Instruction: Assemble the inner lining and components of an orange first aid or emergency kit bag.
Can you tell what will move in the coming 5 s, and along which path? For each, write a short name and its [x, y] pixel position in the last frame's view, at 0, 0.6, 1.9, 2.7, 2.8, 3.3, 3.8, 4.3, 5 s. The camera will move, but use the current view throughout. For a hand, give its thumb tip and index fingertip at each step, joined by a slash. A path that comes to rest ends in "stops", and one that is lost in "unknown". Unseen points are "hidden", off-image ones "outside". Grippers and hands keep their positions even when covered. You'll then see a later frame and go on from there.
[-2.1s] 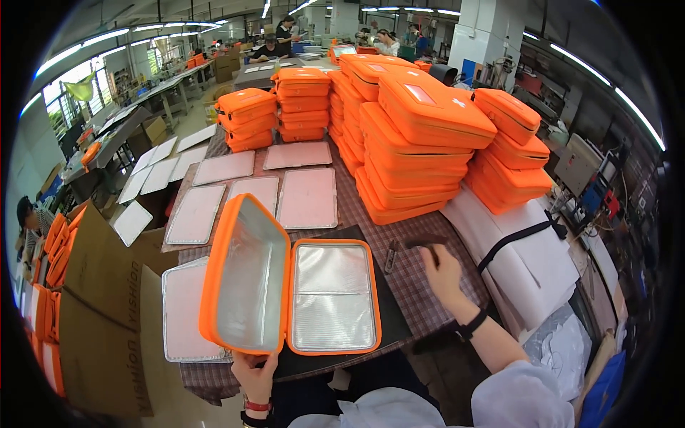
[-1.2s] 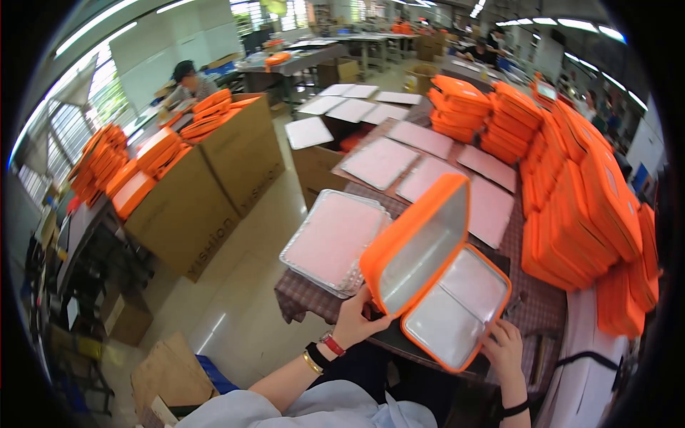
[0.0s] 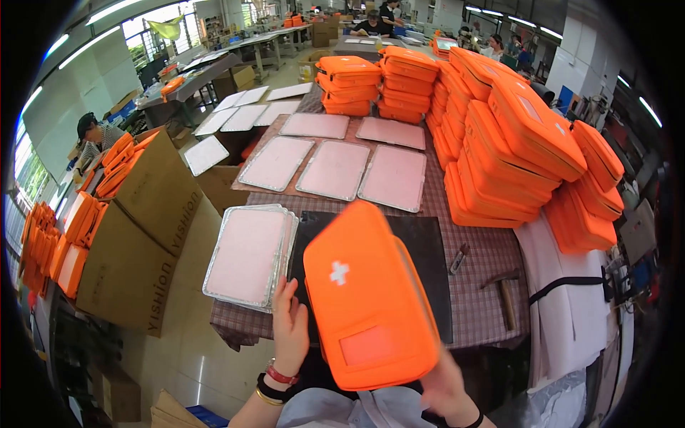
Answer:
orange first aid case: [369, 297] [327, 321] [316, 295] [313, 295] [314, 295] [317, 295] [323, 292] [316, 294] [316, 294]
silver lining panel with elastic strap: [393, 178] [393, 178] [398, 158] [369, 279] [366, 286] [364, 292] stops
left hand: [299, 307]/[293, 284] [222, 355]/[236, 341] [354, 369]/[368, 356] [354, 369]/[297, 313] [355, 370]/[300, 314] [352, 366]/[321, 322] [342, 371]/[358, 337] stops
right hand: [415, 393]/[411, 345] [428, 320]/[431, 300] [420, 151]/[419, 146] [376, 218]/[377, 218] [369, 227]/[370, 225] [364, 238]/[364, 230] [364, 255]/[360, 232] [386, 245]/[377, 231] [409, 254]/[404, 247]

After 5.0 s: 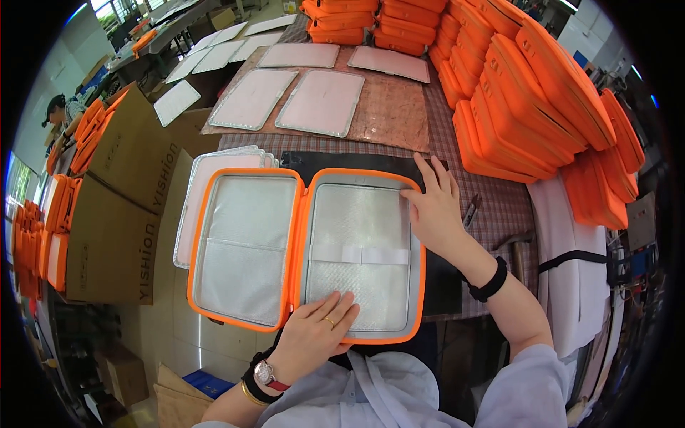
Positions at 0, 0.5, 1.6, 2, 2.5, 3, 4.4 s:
hammer with wooden handle: [517, 253] [517, 253] [517, 253] [521, 251] [522, 237] [420, 270] [421, 279]
left hand: [341, 344]/[355, 309] [345, 343]/[356, 308] [343, 340]/[357, 307] [345, 333]/[357, 307] [340, 327]/[351, 302] [358, 326]/[363, 296] [337, 318]/[336, 315]
right hand: [415, 205]/[408, 195] [371, 209]/[360, 199] [393, 220]/[391, 214] [513, 252]/[524, 232] [508, 258]/[520, 229] [430, 282]/[433, 251] [429, 283]/[435, 253]

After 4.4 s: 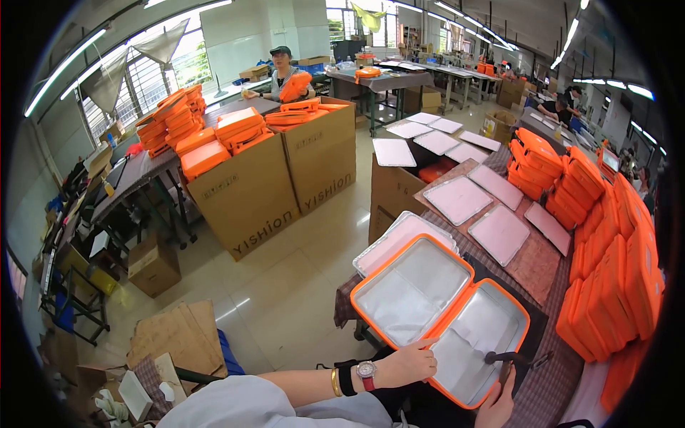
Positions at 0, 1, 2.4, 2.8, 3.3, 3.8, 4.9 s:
orange first aid case: [441, 319] [446, 316] [453, 315] [454, 317] [455, 319] [451, 318] [447, 332]
silver lining panel with elastic strap: [476, 342] [487, 335] [481, 336] [480, 337] [481, 339] [477, 337] [465, 359]
hammer with wooden handle: [506, 367] [486, 313] [454, 363] [488, 370] [500, 395] [511, 382] [512, 382]
left hand: [424, 374]/[426, 372] [431, 374]/[438, 372] [419, 371]/[433, 328] [424, 379]/[446, 346] [438, 386]/[445, 380] [451, 413]/[460, 394] [403, 359]/[432, 354]
right hand: [498, 382]/[514, 365] [476, 346]/[486, 321] [441, 394]/[455, 368] [464, 405]/[487, 380] [477, 422]/[496, 407] [486, 413]/[507, 393] [485, 407]/[507, 390]

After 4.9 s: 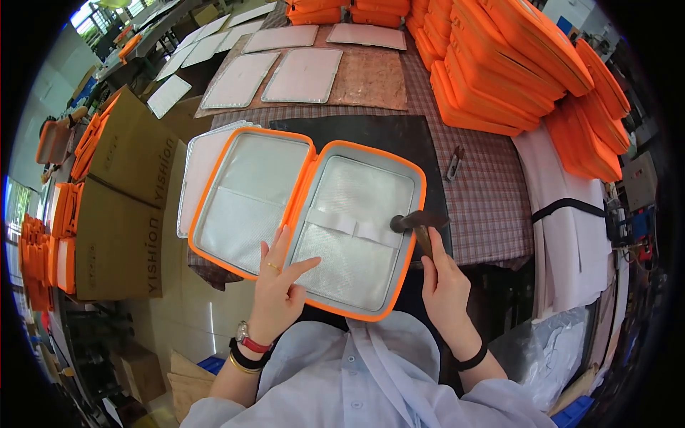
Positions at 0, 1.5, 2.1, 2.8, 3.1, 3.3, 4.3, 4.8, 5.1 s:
orange first aid case: [305, 219] [313, 216] [312, 215] [314, 221] [310, 219] [312, 222] [318, 215] [373, 218] [376, 218]
silver lining panel with elastic strap: [351, 230] [336, 262] [334, 262] [335, 268] [335, 263] [340, 265] [350, 255] hidden hidden
hammer with wooden handle: [422, 231] [485, 232] [410, 192] [396, 186] [389, 194] [381, 198] [498, 218] stops
left hand: [288, 281]/[308, 255] [338, 331]/[363, 308] [350, 336]/[365, 300] [242, 256]/[230, 238] [257, 266]/[233, 237] [263, 266]/[240, 240] [250, 244]/[248, 222] [332, 301]/[318, 241] [338, 283]/[313, 228]
right hand: [425, 259]/[433, 228] [480, 263]/[490, 227] [414, 229]/[409, 191] [401, 223]/[400, 184] [401, 233]/[402, 195] [397, 229]/[397, 193] [385, 305]/[376, 293] [472, 244]/[459, 221] [445, 264]/[438, 238]

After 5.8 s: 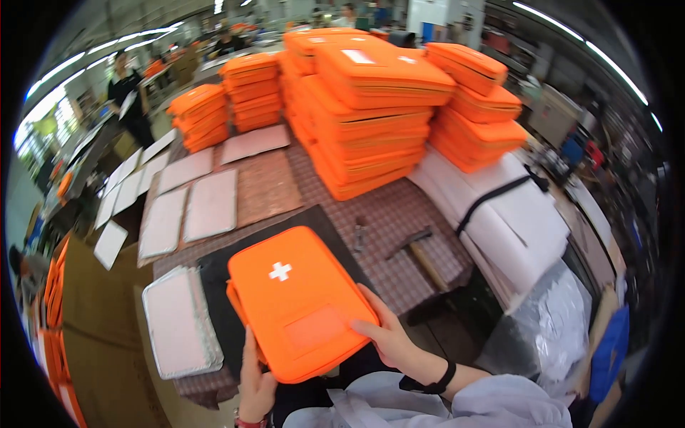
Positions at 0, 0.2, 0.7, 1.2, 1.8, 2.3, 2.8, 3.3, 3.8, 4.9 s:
orange first aid case: [300, 303] [324, 307] [534, 216] [532, 216] [523, 223] stops
left hand: [276, 366]/[253, 327] [256, 347]/[239, 322] [256, 344]/[237, 324] [257, 344]/[238, 325] [265, 346]/[245, 326] [268, 347]/[247, 327] [271, 346]/[249, 325] unknown
right hand: [354, 321]/[357, 289] [401, 306]/[387, 285] [558, 254]/[554, 241] [547, 241]/[555, 243] [431, 85]/[424, 99] [435, 68]/[429, 98] [424, 72]/[428, 93] [421, 89]/[420, 101] [324, 319]/[313, 295] [323, 315]/[315, 297]

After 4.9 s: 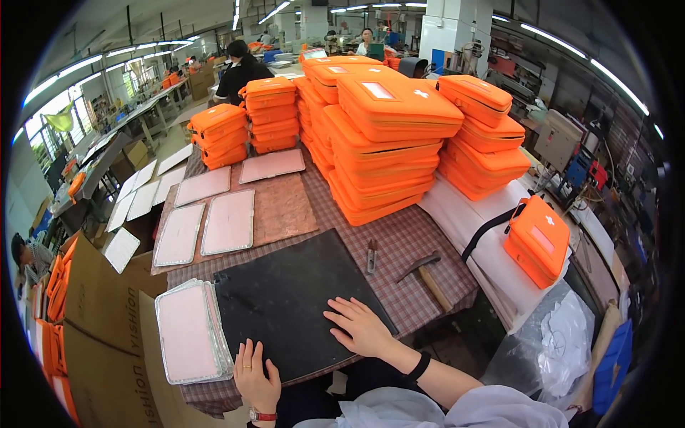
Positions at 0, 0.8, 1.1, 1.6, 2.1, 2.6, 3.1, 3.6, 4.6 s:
orange first aid case: [474, 97] [475, 101] [476, 103] [492, 111] [424, 253] [319, 342] stops
left hand: [267, 363]/[258, 346] [267, 367]/[258, 349] [265, 365]/[258, 348] [269, 363]/[262, 346] [264, 362]/[253, 342] [311, 375]/[283, 339] [313, 375]/[289, 338] [314, 376]/[291, 338] [308, 375]/[260, 336]
right hand: [333, 332]/[327, 314] [492, 96]/[500, 110] [523, 113]/[525, 140] [518, 113]/[509, 125] [489, 319]/[477, 291] [361, 320]/[352, 307] [307, 307]/[303, 303] [332, 265]/[321, 229] [325, 339]/[292, 319]

